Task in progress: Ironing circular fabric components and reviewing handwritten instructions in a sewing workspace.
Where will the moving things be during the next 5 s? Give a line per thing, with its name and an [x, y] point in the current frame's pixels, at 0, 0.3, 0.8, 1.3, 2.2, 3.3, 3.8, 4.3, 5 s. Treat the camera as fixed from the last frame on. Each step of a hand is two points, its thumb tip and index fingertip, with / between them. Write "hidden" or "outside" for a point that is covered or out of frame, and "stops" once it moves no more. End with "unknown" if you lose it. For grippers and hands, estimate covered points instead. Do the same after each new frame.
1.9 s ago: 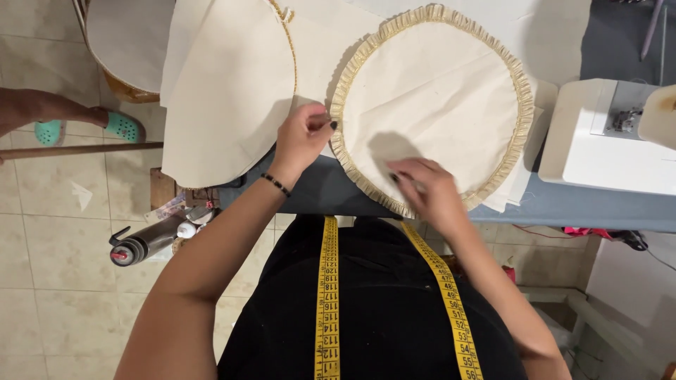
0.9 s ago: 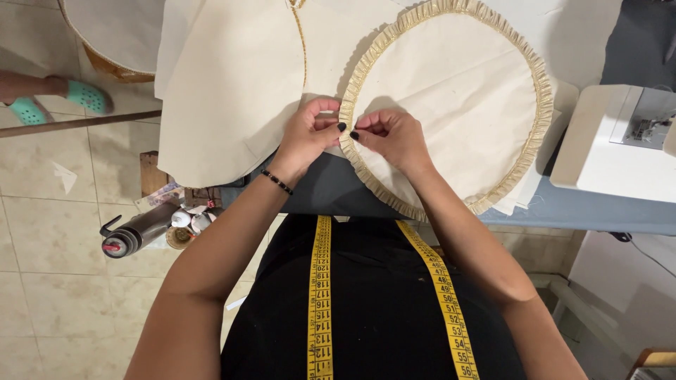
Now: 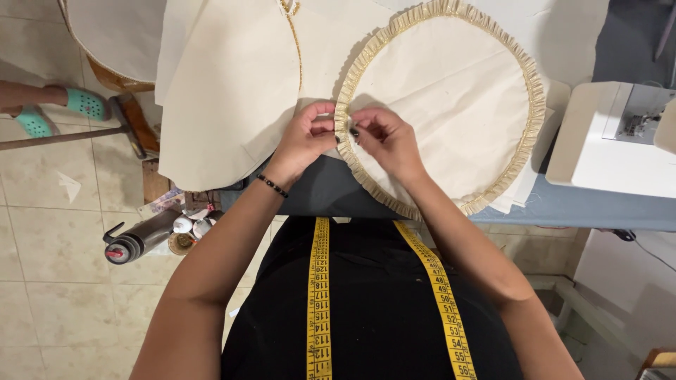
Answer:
round cream fabric with gold ruffled trim: [439, 109] [443, 111] [433, 118] [428, 119] [440, 131] [432, 136] [431, 142] [429, 124] [471, 117]
large cream fabric sheet: [549, 26] [549, 26] [549, 26] [549, 26] [549, 26] outside [500, 24] outside outside
left hand: [342, 140]/[338, 103] [339, 136]/[331, 102] [342, 135]/[345, 123] [342, 136]/[343, 129] [346, 138]/[347, 119] [343, 145]/[349, 131] [343, 143]/[349, 127] [342, 150]/[346, 135] [490, 55]/[471, 22]
right hand: [349, 131]/[350, 119] [349, 130]/[344, 124] [465, 127]/[461, 116] outside/[661, 256] [410, 20]/[418, 2] [445, 12]/[436, 10] [439, 31]/[429, 29] outside [556, 14]/outside

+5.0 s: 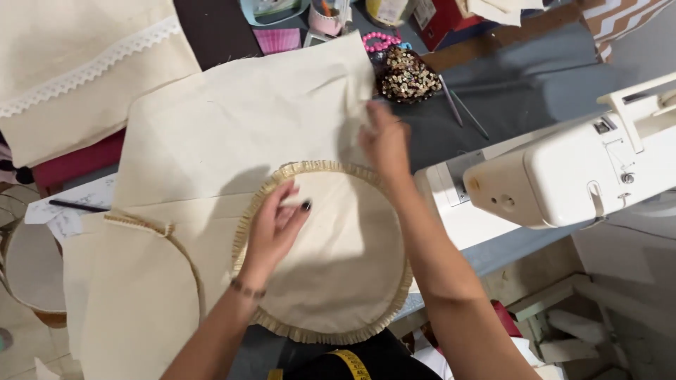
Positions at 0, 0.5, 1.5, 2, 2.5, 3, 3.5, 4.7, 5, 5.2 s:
round cream fabric with gold ruffled trim: [325, 253] [326, 315] [299, 305] [286, 300] [286, 300] [286, 300] [282, 295] [316, 266] [305, 277] [301, 283]
large cream fabric sheet: [248, 127] [239, 211] [212, 283] [263, 136] [321, 185] stops
stack of rectangular cream fabric pieces: [217, 237] [353, 272] [341, 305] [367, 282] [343, 283] [335, 282] [339, 286] [396, 263] stops
white paper with flower drawing: hidden [280, 135] [180, 188] hidden hidden hidden hidden hidden hidden hidden
left hand: [309, 210]/[291, 186] [239, 253]/[245, 254] [170, 301]/[171, 277] [315, 134]/[309, 133] [251, 295]/[236, 265] [254, 304]/[251, 286] [280, 264]/[279, 261] [235, 313]/[205, 295] [234, 292]/[211, 274] [332, 349]/[314, 303]
right hand: [363, 138]/[364, 118] [370, 238]/[363, 218] [278, 247]/[244, 232] [430, 214]/[429, 185] [371, 337]/[349, 310] [376, 322]/[371, 318] [379, 308]/[375, 301] [404, 253]/[401, 248] [393, 297]/[396, 282] [377, 315]/[379, 296]

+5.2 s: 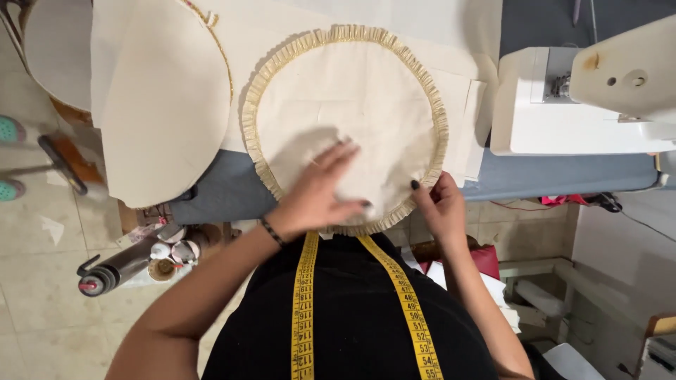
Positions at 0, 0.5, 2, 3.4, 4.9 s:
round cream fabric with gold ruffled trim: [344, 129] [263, 125] [342, 129] [348, 132] [352, 91]
left hand: [361, 195]/[358, 142] [207, 152]/[227, 134] [358, 172]/[349, 164] [289, 77]/[278, 67] [370, 206]/[381, 199]
right hand: [411, 183]/[417, 169] [366, 194]/[354, 181] [417, 160]/[437, 128] [439, 168]/[442, 168] [386, 185]/[418, 144]

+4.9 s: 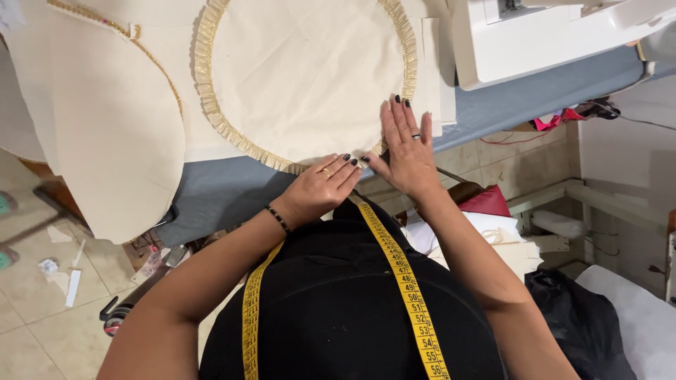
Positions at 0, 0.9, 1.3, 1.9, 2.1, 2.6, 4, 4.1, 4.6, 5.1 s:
round cream fabric with gold ruffled trim: [306, 69] [304, 82] [304, 82] [304, 82] [304, 82] [331, 55] [318, 59] [318, 71] [306, 68] [306, 70]
white clothes iron: hidden outside outside [551, 138] [401, 119] [305, 109] [281, 99] [284, 94] [283, 114] [285, 125]
left hand: [351, 180]/[360, 171] [384, 162]/[386, 153] [581, 149]/[581, 149] [423, 183]/[423, 183] [287, 168]/[289, 164] [213, 106]/[193, 94] [219, 125]/[196, 103] [217, 129]/[194, 108] [210, 134]/[188, 114] [208, 137]/[189, 117]
right hand: [362, 155]/[383, 105] outside outside [593, 162]/[603, 123] [423, 116]/[409, 76] [292, 98]/[281, 69] [267, 104]/[252, 71] [264, 97]/[250, 65] [271, 120]/[250, 91] [269, 128]/[251, 99]

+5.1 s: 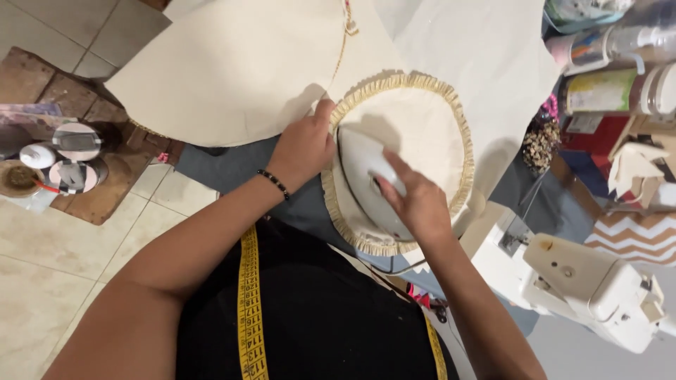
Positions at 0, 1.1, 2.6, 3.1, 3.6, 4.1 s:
white clothes iron: [375, 182] [372, 188] [364, 179] [364, 179] [357, 183] [389, 153]
left hand: [326, 134]/[330, 109] [319, 145]/[322, 120] [320, 148]/[322, 121] [316, 144]/[317, 123] [301, 164]/[304, 146] [322, 188]/[336, 173]
right hand: [377, 179]/[384, 151] [379, 195]/[383, 166] [369, 184]/[372, 154] [371, 190]/[374, 160] [362, 187]/[368, 158] [395, 144]/[406, 119]

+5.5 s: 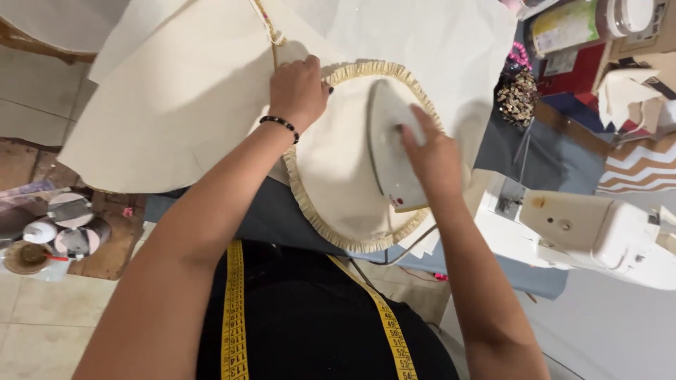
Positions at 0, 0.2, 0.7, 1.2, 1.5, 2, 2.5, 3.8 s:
round cream fabric with gold ruffled trim: [359, 156] [359, 159] [365, 158] [360, 153] [362, 159] [369, 140] [352, 129] [343, 116]
white clothes iron: [399, 146] [381, 148] [417, 155] [397, 164] [422, 148] [489, 265] [420, 235] [329, 201]
left hand: [322, 81]/[312, 81] [318, 83]/[311, 85] [317, 79]/[312, 86] [309, 81]/[307, 95] [342, 83]/[321, 87] [370, 85]/[369, 65] [319, 226]/[335, 209] [272, 178]/[256, 169]
right hand: [400, 131]/[410, 109] [384, 130]/[392, 106] [428, 129]/[437, 113] [399, 155]/[413, 135] [440, 126]/[449, 109] [507, 268]/[524, 241] [425, 227]/[430, 198] [331, 202]/[328, 172]

